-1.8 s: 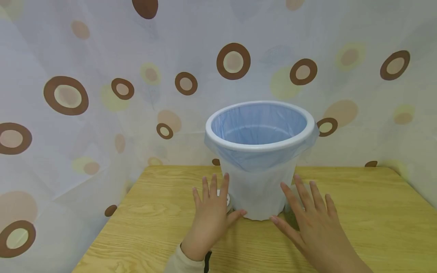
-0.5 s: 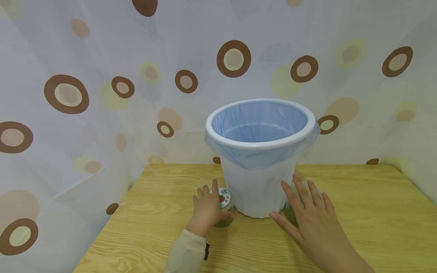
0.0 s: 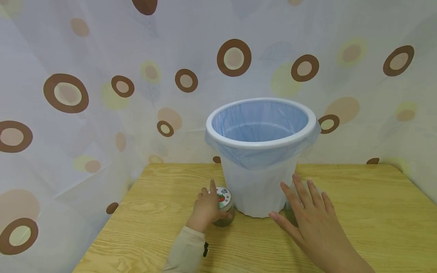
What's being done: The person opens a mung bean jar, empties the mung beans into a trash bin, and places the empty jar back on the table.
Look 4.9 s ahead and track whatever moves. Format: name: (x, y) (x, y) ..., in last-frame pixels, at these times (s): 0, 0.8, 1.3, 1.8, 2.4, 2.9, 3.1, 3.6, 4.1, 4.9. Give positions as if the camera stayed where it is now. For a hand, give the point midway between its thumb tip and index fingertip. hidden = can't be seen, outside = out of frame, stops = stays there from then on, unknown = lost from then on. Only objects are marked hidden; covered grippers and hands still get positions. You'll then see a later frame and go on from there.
clear plastic mung bean jar: (223, 210) (222, 210) (224, 209) (231, 209) (251, 212) (256, 212) (258, 210) (262, 207) (261, 204) (264, 206)
round jar lid with fruit sticker: (221, 197) (221, 198) (224, 198) (231, 200) (254, 202) (262, 202) (265, 200) (268, 197) (266, 195) (269, 196)
left hand: (227, 195) (225, 196) (229, 200) (235, 200) (253, 197) (262, 198) (262, 196) (268, 198) (272, 199) (274, 203)
right hand: (279, 197) (279, 198) (280, 199) (284, 194) (268, 198) (265, 197) (264, 194) (267, 186) stops

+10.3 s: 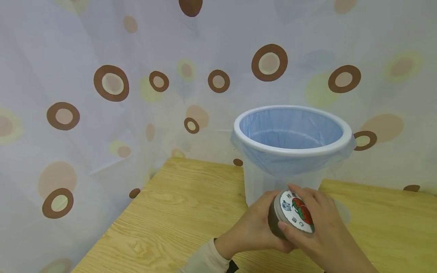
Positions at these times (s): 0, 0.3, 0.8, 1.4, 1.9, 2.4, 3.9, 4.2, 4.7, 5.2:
clear plastic mung bean jar: (284, 217) (283, 211) (285, 211) (284, 213) (286, 213) (287, 217) (289, 219) (290, 218) (295, 220) (294, 221)
round jar lid with fruit sticker: (296, 211) (293, 205) (295, 206) (297, 206) (297, 207) (300, 211) (303, 214) (304, 213) (309, 214) (310, 214)
left hand: (295, 218) (290, 209) (289, 209) (293, 212) (292, 210) (296, 216) (298, 219) (298, 216) (302, 218) (305, 222)
right hand: (285, 201) (287, 197) (291, 194) (288, 195) (293, 195) (293, 199) (294, 205) (299, 202) stops

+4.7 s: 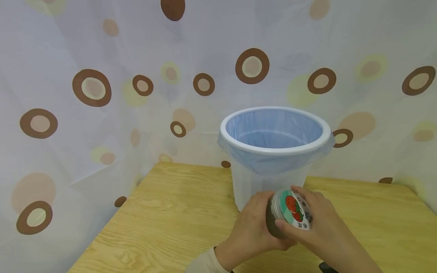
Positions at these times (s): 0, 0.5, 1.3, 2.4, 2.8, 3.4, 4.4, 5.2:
clear plastic mung bean jar: (282, 216) (281, 217) (279, 213) (274, 210) (269, 206) (266, 205) (249, 189) (246, 186)
round jar lid with fruit sticker: (294, 210) (296, 210) (290, 207) (295, 201) (297, 197) (299, 199) (301, 199) (266, 230)
left hand: (288, 214) (291, 218) (284, 213) (281, 210) (277, 205) (273, 203) (258, 188) (253, 186)
right hand: (286, 201) (286, 201) (283, 197) (283, 193) (289, 186) (297, 187) (296, 192) (265, 223)

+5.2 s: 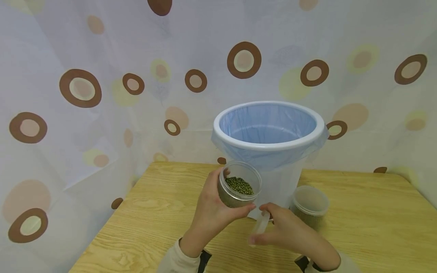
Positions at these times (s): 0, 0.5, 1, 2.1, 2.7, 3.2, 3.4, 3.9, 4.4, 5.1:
round jar lid with fruit sticker: (260, 227) (254, 237) (249, 240) (241, 241) stops
right hand: (259, 220) (255, 229) (250, 232) (245, 239) (245, 232) (259, 214) (268, 202) (305, 145) (323, 115) (316, 107)

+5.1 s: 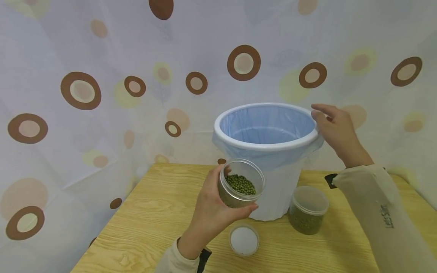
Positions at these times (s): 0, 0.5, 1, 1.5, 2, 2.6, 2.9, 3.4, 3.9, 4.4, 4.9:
clear plastic mung bean jar: (241, 184) (242, 184) (242, 184) (237, 179) (224, 160) (216, 128) (217, 115) (225, 104) (231, 101) (236, 98) (237, 99)
left hand: (248, 184) (249, 185) (249, 184) (245, 179) (232, 161) (223, 131) (223, 119) (231, 107) (236, 103) (241, 100) (243, 102)
right hand: (315, 108) (311, 113) (313, 115) (313, 116) unknown

